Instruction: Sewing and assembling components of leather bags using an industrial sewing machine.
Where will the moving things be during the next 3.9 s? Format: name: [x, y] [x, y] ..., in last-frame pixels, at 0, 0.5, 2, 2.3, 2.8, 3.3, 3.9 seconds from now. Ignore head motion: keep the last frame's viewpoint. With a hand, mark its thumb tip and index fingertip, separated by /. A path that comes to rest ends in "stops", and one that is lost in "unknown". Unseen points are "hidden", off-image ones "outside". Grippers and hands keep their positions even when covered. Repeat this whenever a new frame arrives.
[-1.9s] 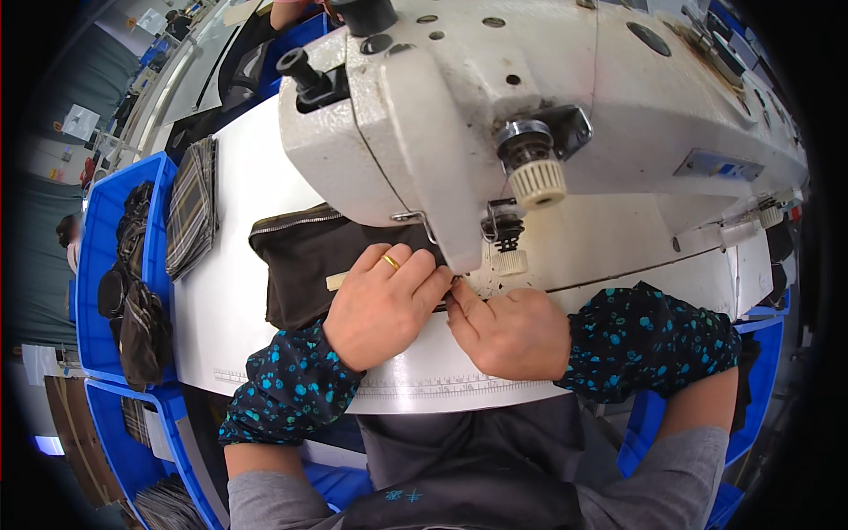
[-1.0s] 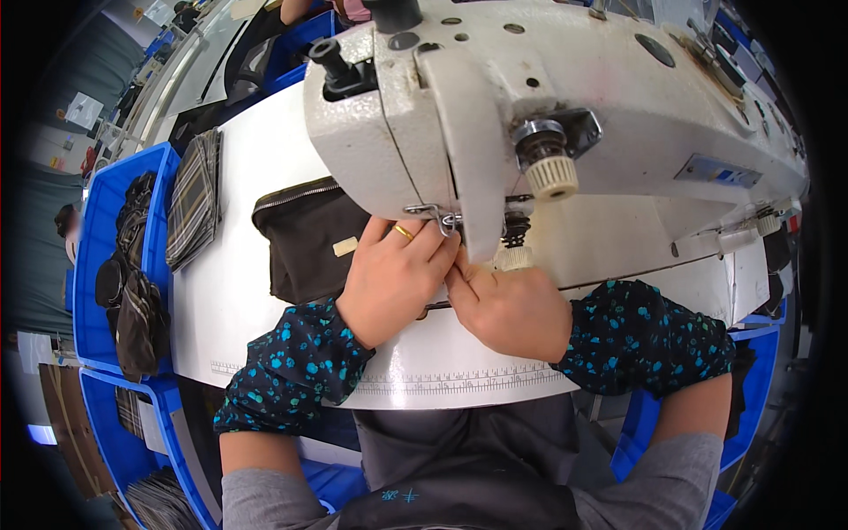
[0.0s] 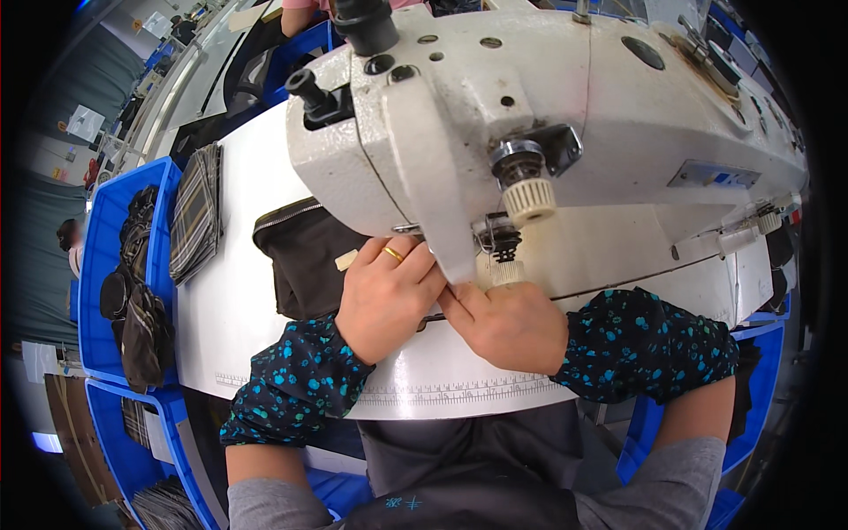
dark brown zippered pouch with a cream label: [337, 257] [334, 253] [382, 313] [390, 316] [398, 319] [412, 323] [434, 325]
left hand: [428, 283]/[446, 256] [424, 275]/[440, 248] [415, 299]/[437, 260] [428, 311]/[443, 270] [450, 299]/[438, 285] [387, 262]/[375, 236] [415, 218]/[391, 220]
right hand: [466, 317]/[446, 283] [468, 315]/[446, 284] [460, 354]/[436, 318] [464, 347]/[452, 319] [478, 329]/[475, 306] [489, 330]/[479, 307] [507, 325]/[486, 292]

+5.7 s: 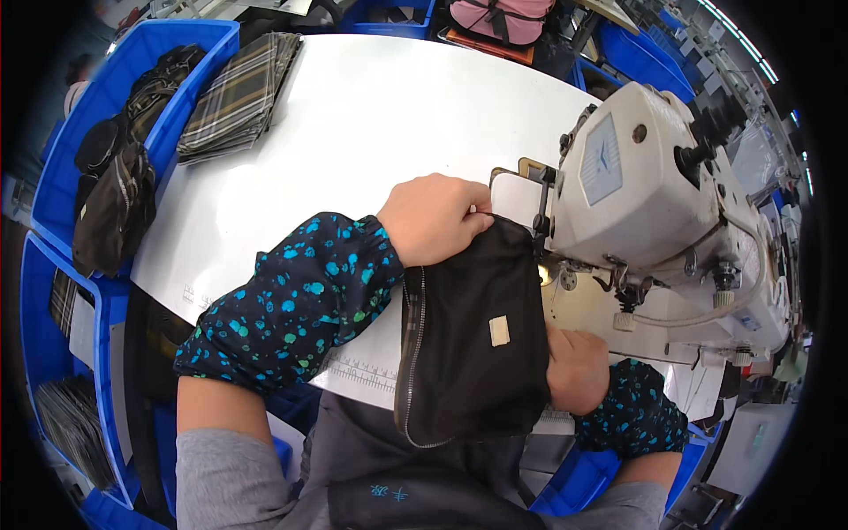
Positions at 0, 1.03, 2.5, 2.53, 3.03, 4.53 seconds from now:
dark brown zippered pouch with a cream label: [474, 331] [422, 389] [437, 390] [437, 390] [447, 400] [430, 341]
left hand: [483, 220]/[475, 218] [455, 284]/[432, 301] [455, 324]/[449, 321] [455, 323]/[448, 320] [466, 353]/[479, 353] [484, 257]/[468, 246]
right hand: [542, 359]/[537, 322] [509, 308]/[504, 338] [489, 358]/[482, 355] [490, 358]/[484, 355] [501, 356]/[494, 346] [496, 368]/[490, 343]

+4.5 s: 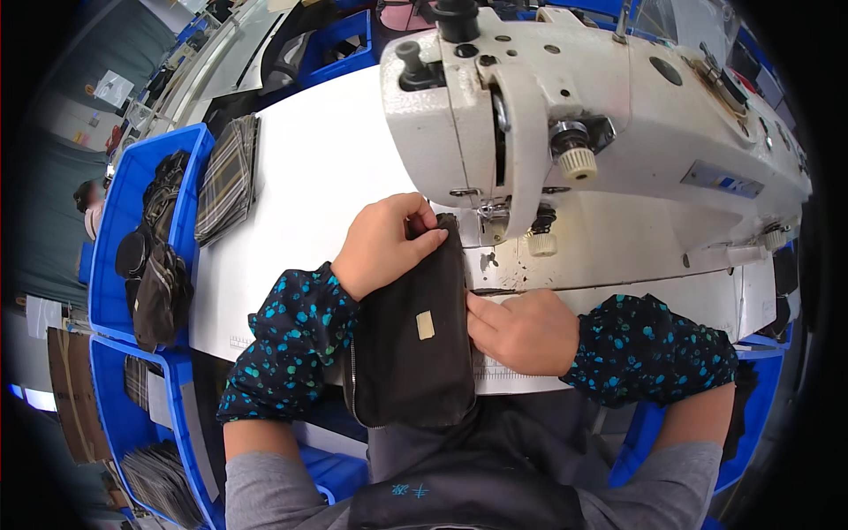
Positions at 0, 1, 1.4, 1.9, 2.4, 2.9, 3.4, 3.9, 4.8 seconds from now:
dark brown zippered pouch with a cream label: [412, 326] [429, 322] [433, 308] [426, 296] [429, 293] [430, 290] [432, 284] [432, 235] [424, 195]
left hand: [440, 238]/[424, 234] [447, 229]/[445, 208] [446, 226]/[440, 209] [444, 390]/[453, 369] [451, 398]/[463, 386] [463, 363]/[471, 314] [484, 352]/[492, 303] [480, 294]/[489, 254] [457, 274]/[468, 257]
right hand: [486, 337]/[471, 314] [499, 327]/[498, 303] [504, 353]/[506, 334] [493, 393]/[489, 388] [495, 400]/[498, 384] [497, 405]/[500, 380] [500, 402]/[504, 380] [502, 334]/[502, 322] [513, 263]/[495, 247]

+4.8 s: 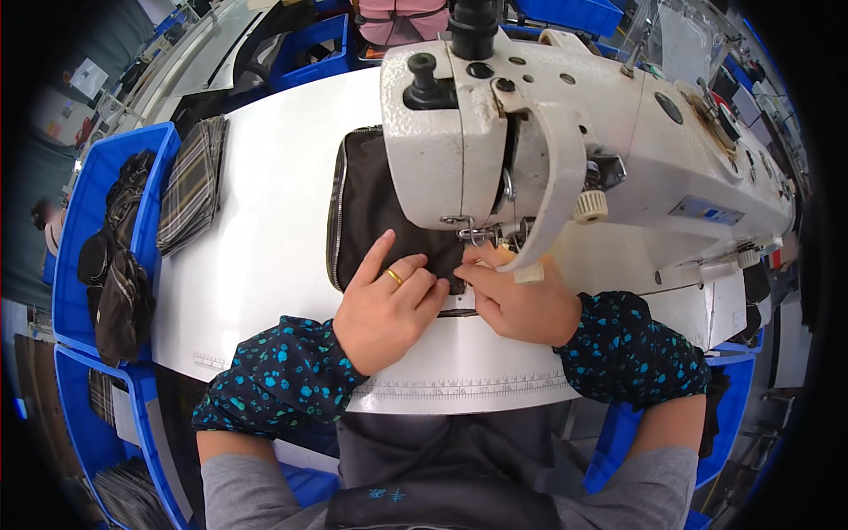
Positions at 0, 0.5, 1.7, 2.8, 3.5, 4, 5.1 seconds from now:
dark brown zippered pouch with a cream label: [391, 219] [393, 222] [419, 310] [689, 378] hidden hidden hidden
left hand: [424, 302]/[436, 285] [434, 302]/[446, 281] [450, 407]/[486, 389] unknown
right hand: [482, 290]/[464, 275] [481, 308]/[473, 291] [453, 306]/[447, 297] [646, 404]/[650, 394] [593, 315]/[595, 298] [574, 304]/[584, 283] [592, 312]/[592, 293]

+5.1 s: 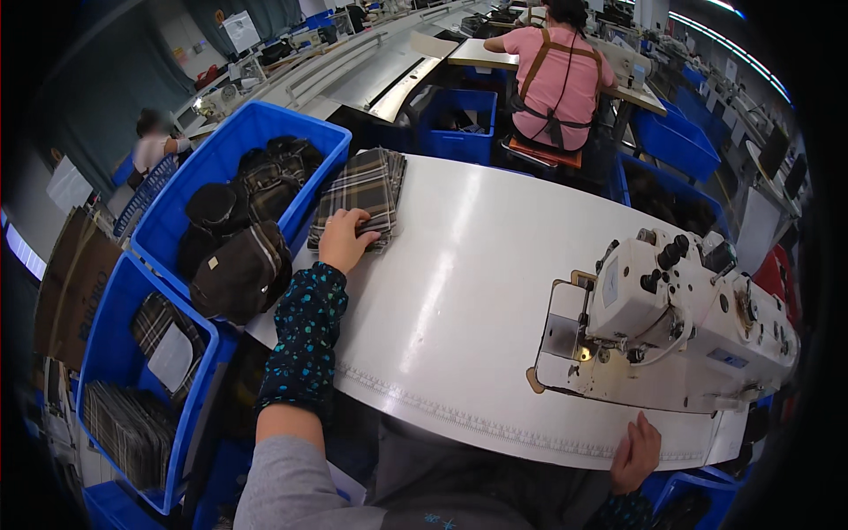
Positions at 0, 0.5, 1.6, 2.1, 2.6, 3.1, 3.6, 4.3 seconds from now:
plaid fabric panel: [360, 196] [362, 197] [468, 351] [481, 343] [546, 357] stops
dark brown zippered bag piece with a cream label: [241, 273] [241, 273] [244, 269] [200, 214] [400, 437] [464, 492] [488, 507] [476, 350]
left hand: [377, 226]/[370, 221] [369, 226]/[360, 231] [277, 277]/[264, 277] [120, 239]/[124, 229] [323, 371]/[336, 363] [428, 468]/[445, 473] [450, 509]/[456, 505] [367, 338]/[383, 318]
right hand: [628, 441]/[633, 427] [627, 440]/[634, 425] [511, 410]/[524, 386] [525, 401]/[531, 372] [502, 500]/[493, 510] [492, 502]/[493, 499] [520, 506]/[530, 494] [551, 419]/[539, 404]

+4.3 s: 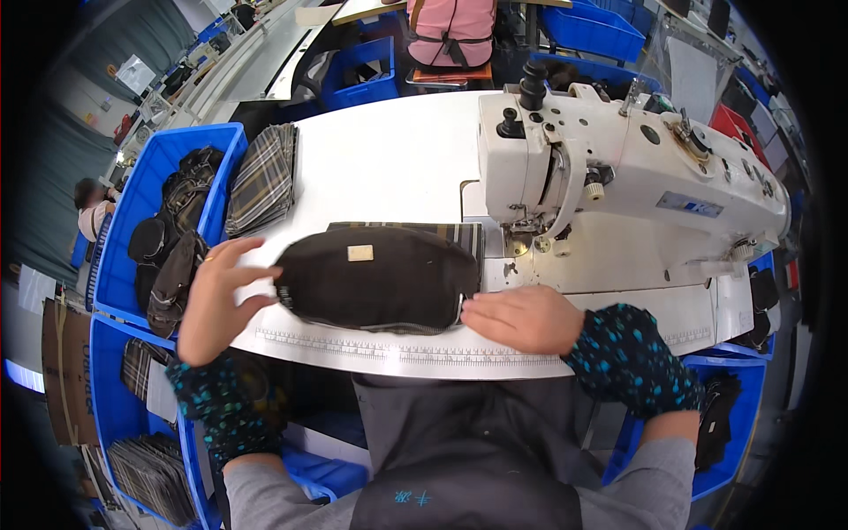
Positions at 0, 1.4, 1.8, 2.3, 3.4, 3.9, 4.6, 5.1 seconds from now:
plaid fabric panel: [404, 245] [441, 286] [443, 290] [450, 283] [448, 279] [443, 275] [449, 256] [461, 249]
dark brown zippered bag piece with a cream label: [375, 280] [405, 298] [406, 296] [407, 292] [415, 279] [416, 269] [418, 257] [412, 258]
left hand: [271, 302]/[274, 278] [460, 255]/[459, 247] [475, 259]/[469, 255] [477, 264]/[467, 253] [484, 247]/[481, 237] [480, 239]/[482, 231] [475, 299]/[492, 272] [479, 306]/[500, 283]
right hand: [493, 333]/[470, 320] [501, 303]/[492, 282] [502, 314]/[496, 296] [504, 305]/[498, 285] [508, 300]/[503, 280] [520, 291]/[509, 272] [500, 276]/[494, 269] [508, 335]/[500, 317]

